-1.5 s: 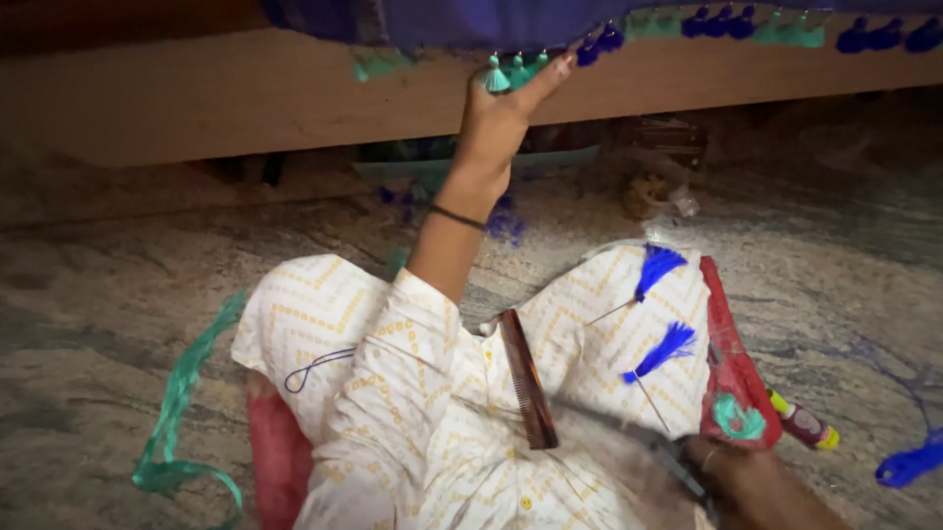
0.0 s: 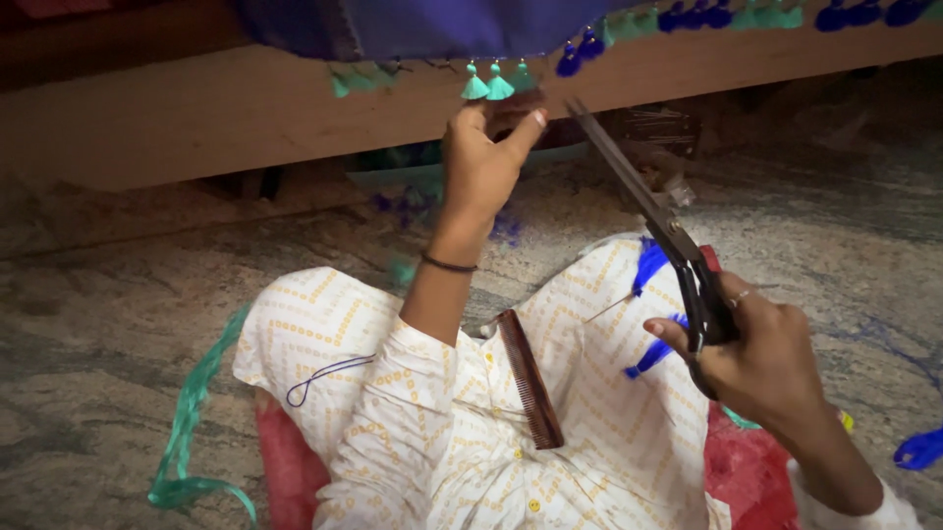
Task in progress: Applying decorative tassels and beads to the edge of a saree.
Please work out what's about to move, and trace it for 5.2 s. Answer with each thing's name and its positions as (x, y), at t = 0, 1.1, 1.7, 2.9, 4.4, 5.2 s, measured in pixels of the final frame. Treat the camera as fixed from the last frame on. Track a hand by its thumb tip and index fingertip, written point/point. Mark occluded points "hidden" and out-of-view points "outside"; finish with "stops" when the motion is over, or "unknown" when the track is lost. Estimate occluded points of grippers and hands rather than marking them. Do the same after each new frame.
black-handled scissors: (670, 243) (570, 509) (581, 495) stops
dark blue thread with needle: (321, 372) (321, 372) (362, 348) (549, 110) (545, 80) (555, 92)
left hand: (544, 110)/(536, 92) (425, 244)/(423, 234) (307, 346)/(305, 336) (514, 53)/(515, 64) (529, 71)/(521, 92) (542, 76)/(534, 90)
right hand: (653, 325)/(698, 316) outside/(619, 529) (431, 341)/(434, 326) (584, 132)/(578, 120) (558, 97)/(564, 79) (607, 68)/(637, 60)

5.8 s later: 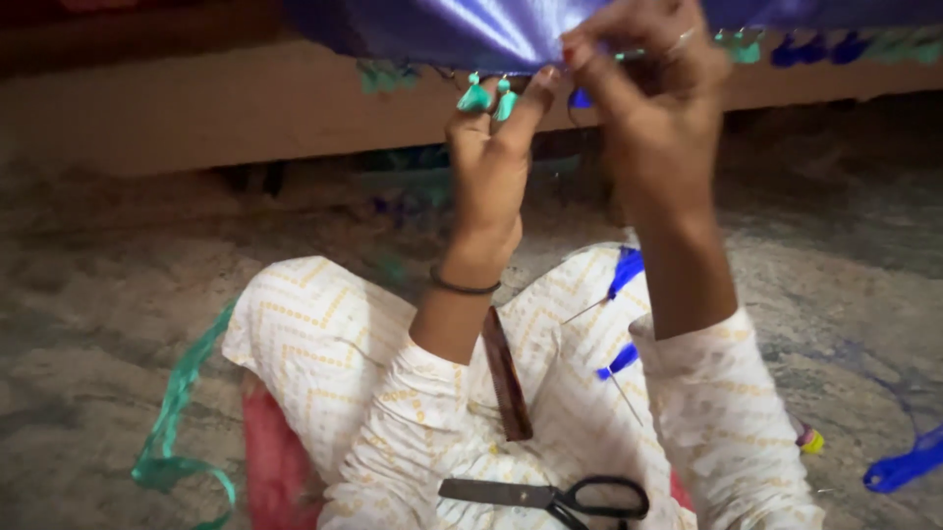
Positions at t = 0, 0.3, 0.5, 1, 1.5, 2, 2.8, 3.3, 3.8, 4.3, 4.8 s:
dark blue thread with needle: (575, 115) (566, 99) (562, 115) (642, 189) (710, 211) (731, 233) (608, 203) (608, 207) (606, 209) (553, 280) (561, 253)
left hand: (543, 76)/(544, 79) (540, 66)/(550, 70) (534, 99)/(533, 76) (569, 143)/(580, 123) (566, 110)/(578, 103) (565, 118)/(576, 108) (590, 298)/(580, 296) (582, 306)/(573, 300) (579, 300)/(580, 293) (570, 115)/(573, 116) (559, 141)/(561, 142)
right hand: (565, 56)/(580, 42) (564, 46)/(579, 28) (674, 33)/(691, 23) (739, 270)/(738, 268) (849, 319)/(850, 326) (901, 374)/(903, 382) (670, 283)/(656, 268) (624, 257)/(623, 252) (607, 331)/(605, 317) (565, 453)/(558, 442) (586, 126)/(577, 115)

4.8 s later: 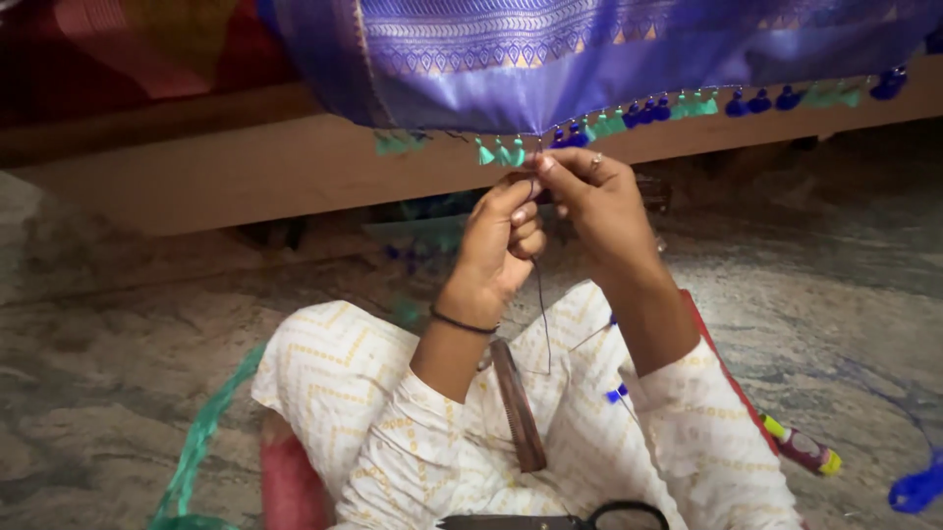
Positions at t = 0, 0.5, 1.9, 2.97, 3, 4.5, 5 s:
dark blue thread with needle: (539, 280) (503, 302) (545, 186) (564, 175) (565, 175) (532, 165) (555, 166)
left hand: (529, 179)/(530, 179) (545, 123)/(546, 150) (526, 184)/(525, 173) (551, 161)/(540, 178) (553, 157)/(542, 175) (535, 175)/(522, 171) (545, 163)/(534, 177)
right hand: (551, 164)/(542, 156) (567, 170)/(567, 156) (570, 174)/(572, 167) (580, 176)/(581, 174) (583, 175)/(585, 172) (545, 144)/(542, 148) (568, 168)/(576, 158)

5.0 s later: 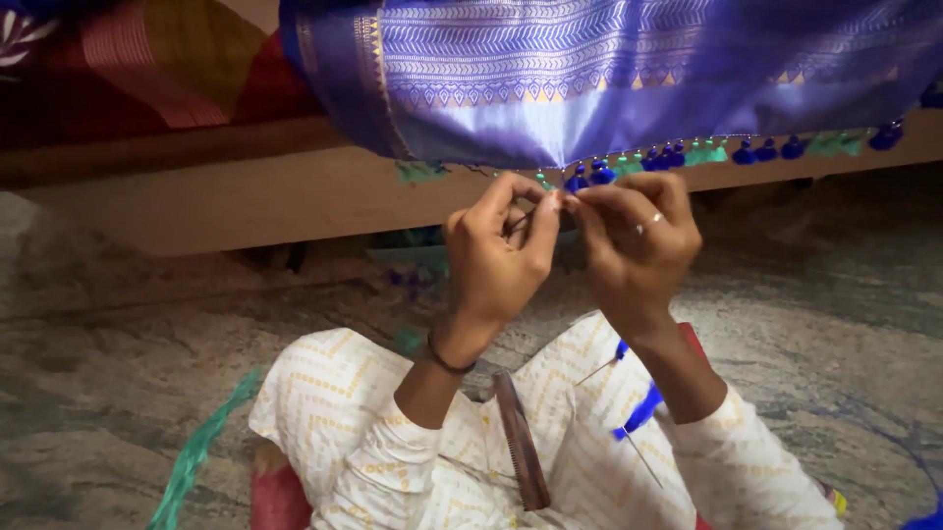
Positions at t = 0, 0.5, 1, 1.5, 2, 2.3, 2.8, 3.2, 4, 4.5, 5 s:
black-handled scissors: outside outside outside outside outside outside outside outside outside outside (685, 323)
dark blue thread with needle: (563, 194) (564, 186) (566, 179) (571, 171) (536, 168) (516, 177) (478, 215) (503, 239) (524, 227) (537, 221) (563, 211)
left hand: (554, 191)/(543, 205) (588, 145)/(577, 177) (569, 177)/(570, 175) (556, 195)/(558, 181) (535, 190)/(541, 191) (527, 201)/(534, 193) (496, 231)/(497, 230) (521, 250)/(521, 254) (528, 183)/(533, 181) (529, 180)/(533, 179) (538, 217)/(544, 212)
right hand: (576, 196)/(584, 186) (571, 219)/(565, 194) (582, 171)/(586, 172) (579, 182)/(570, 186) (556, 206)/(558, 191) (551, 206)/(554, 197) (554, 213)/(554, 215) (547, 213)/(547, 214) outside outside (684, 390)/(719, 378)

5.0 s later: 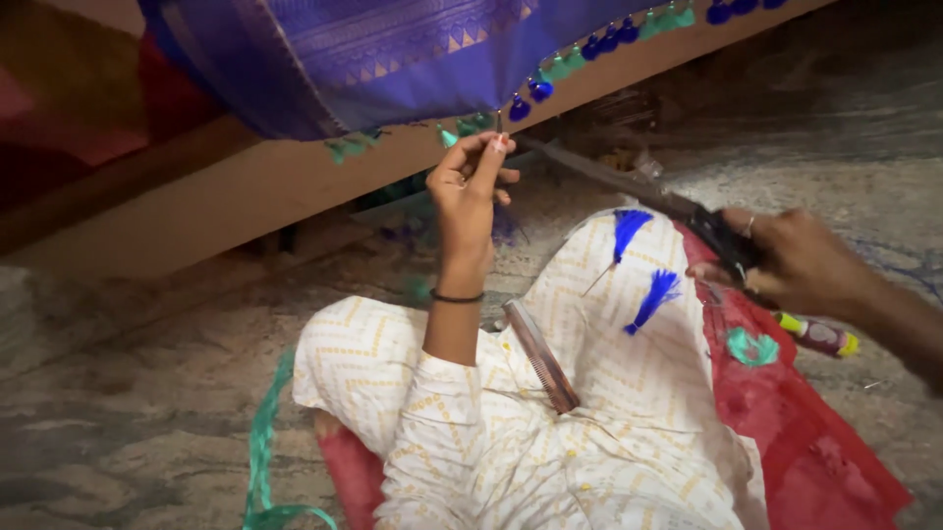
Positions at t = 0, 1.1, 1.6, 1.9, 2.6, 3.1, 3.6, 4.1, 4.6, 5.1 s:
black-handled scissors: (678, 209) (655, 358) (601, 422) stops
dark blue thread with needle: (501, 130) (408, 292) (332, 388) stops
blue tassel with needle: (653, 300) (653, 300) (653, 300) (653, 300) (612, 284) (562, 253) (476, 200) (471, 200) (461, 194) (461, 196)
left hand: (497, 141)/(502, 133) (358, 275)/(348, 268) (388, 286)/(370, 270) (472, 202)/(466, 191) (455, 148)/(452, 133) (457, 162)/(463, 157) (461, 187)/(465, 182) stops
right hand: (693, 277)/(727, 254) (677, 390)/(666, 360) (663, 360)/(652, 357) (656, 324)/(635, 318) (607, 328)/(593, 321) (604, 314)/(600, 309) (492, 171)/(480, 165) (489, 172)/(476, 167) (483, 171)/(474, 166) (477, 171)/(469, 165)

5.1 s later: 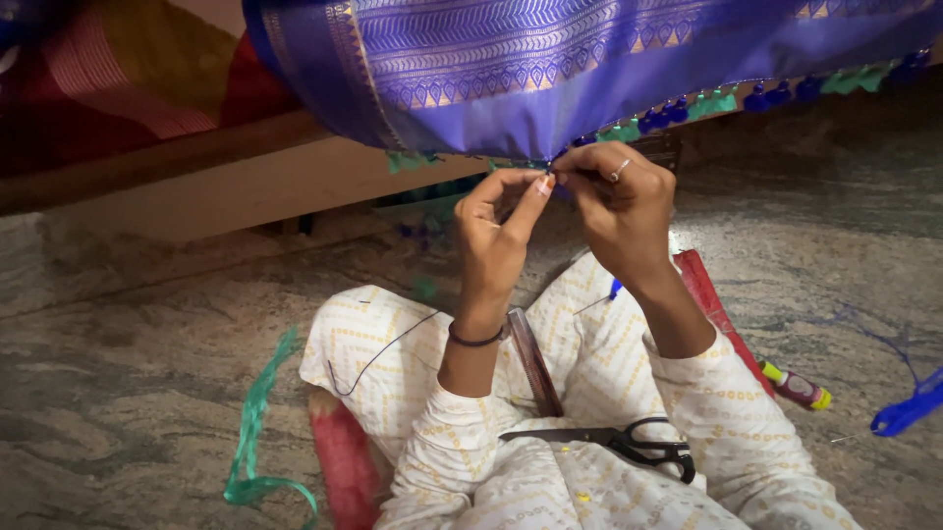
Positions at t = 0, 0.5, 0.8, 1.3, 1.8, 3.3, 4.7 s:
blue tassel with needle: (561, 191) (542, 194) (533, 196) (543, 206) (539, 196) (552, 171) (565, 144)
left hand: (543, 181)/(547, 179) (550, 192)/(544, 161) (550, 178)/(566, 161) (568, 180)/(578, 161) (561, 181)/(580, 170) (551, 175)/(560, 143) (535, 160)/(534, 143)
right hand: (569, 171)/(565, 163) (561, 180)/(561, 171) (581, 175)/(584, 162) (593, 159)/(589, 151) (587, 156)/(583, 150) (622, 154)/(628, 145) (593, 334)/(592, 325)

